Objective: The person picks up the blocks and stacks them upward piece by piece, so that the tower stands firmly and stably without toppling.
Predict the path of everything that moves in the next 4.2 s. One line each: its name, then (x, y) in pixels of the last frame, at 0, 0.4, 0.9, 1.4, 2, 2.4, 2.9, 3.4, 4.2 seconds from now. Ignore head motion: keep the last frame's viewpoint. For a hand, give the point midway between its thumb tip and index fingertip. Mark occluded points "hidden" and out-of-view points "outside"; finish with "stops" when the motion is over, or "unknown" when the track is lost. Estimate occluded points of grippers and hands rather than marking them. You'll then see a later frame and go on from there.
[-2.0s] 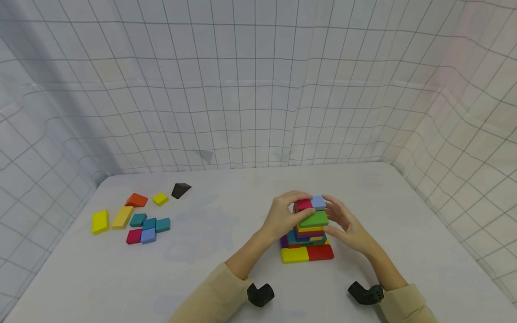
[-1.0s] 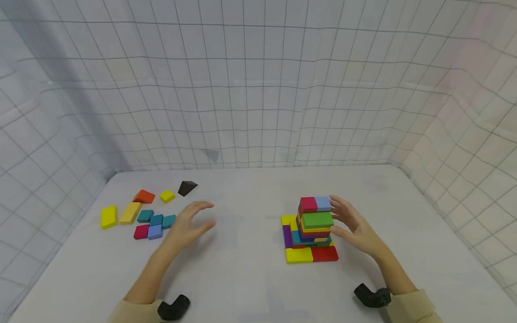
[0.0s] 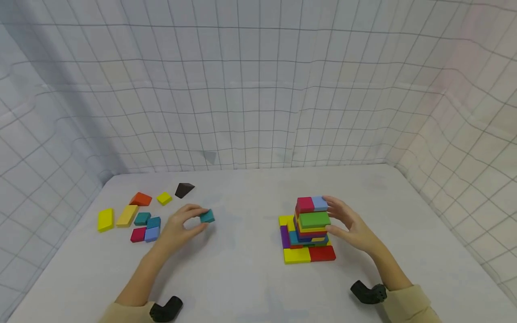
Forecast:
teal square block: (208, 216) (279, 218) (309, 219) stops
teal square block: (153, 223) (153, 223) (153, 223) (153, 223) (153, 223) (153, 223) (153, 222) (163, 222) (212, 209)
left hand: (200, 218) (271, 221) (302, 224) (302, 219) (303, 219) (241, 205) (154, 220) (157, 222) (205, 213)

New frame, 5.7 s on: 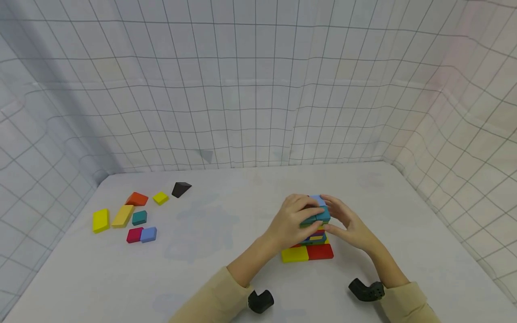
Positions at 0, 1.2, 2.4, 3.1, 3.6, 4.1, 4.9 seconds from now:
light blue square block: (149, 234) (149, 234) (148, 235) (231, 202) (298, 197) (305, 200) (304, 200)
left hand: (314, 218) (297, 213) (142, 238) (222, 206) (290, 201) (297, 203) (238, 203)

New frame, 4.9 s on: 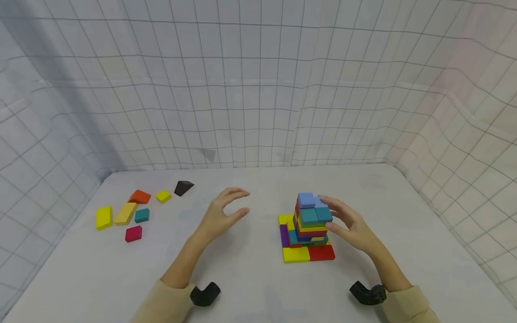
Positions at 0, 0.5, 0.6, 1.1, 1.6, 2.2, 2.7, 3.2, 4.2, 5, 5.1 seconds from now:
crimson square block: (133, 233) (133, 233) (133, 233) (139, 233) (195, 207) (306, 195) (324, 197) (321, 198) stops
left hand: (241, 202) (144, 222) (135, 229) (134, 233) (187, 210) (299, 198) (317, 199) (313, 199) (285, 191) (142, 211) (143, 211)

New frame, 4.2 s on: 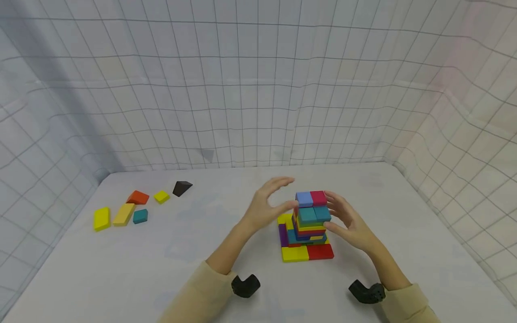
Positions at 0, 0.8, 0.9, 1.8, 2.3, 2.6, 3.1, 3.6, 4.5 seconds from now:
teal square block: (140, 216) (140, 216) (142, 216) (245, 198) (308, 213) stops
left hand: (284, 191) (140, 212) (141, 212) (239, 201) (302, 216) (304, 217) (303, 217) (303, 217) (168, 195)

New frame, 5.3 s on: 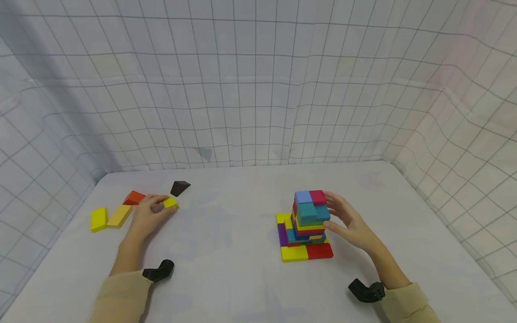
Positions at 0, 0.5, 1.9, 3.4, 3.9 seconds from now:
small yellow square block: (170, 204) (260, 190) (323, 210) stops
left hand: (166, 202) (253, 191) (312, 209) (188, 192) (113, 216)

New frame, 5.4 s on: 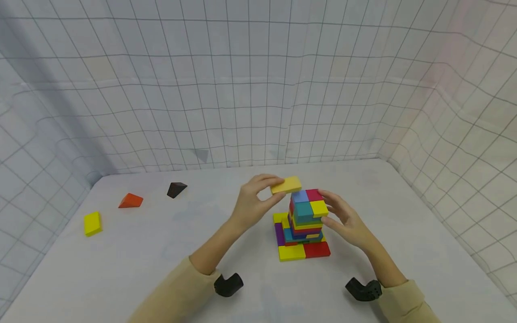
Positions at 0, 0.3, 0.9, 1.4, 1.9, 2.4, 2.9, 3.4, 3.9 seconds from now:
pale yellow long block: (286, 186) (306, 190) stops
bright yellow rectangular block: (93, 223) (93, 223) (93, 223) (93, 223) (93, 223) (93, 223) (92, 224) (94, 220) (182, 182)
left hand: (276, 189) (296, 191) (298, 194) (297, 195) (286, 188) (165, 194) (89, 223) (85, 221) (169, 190)

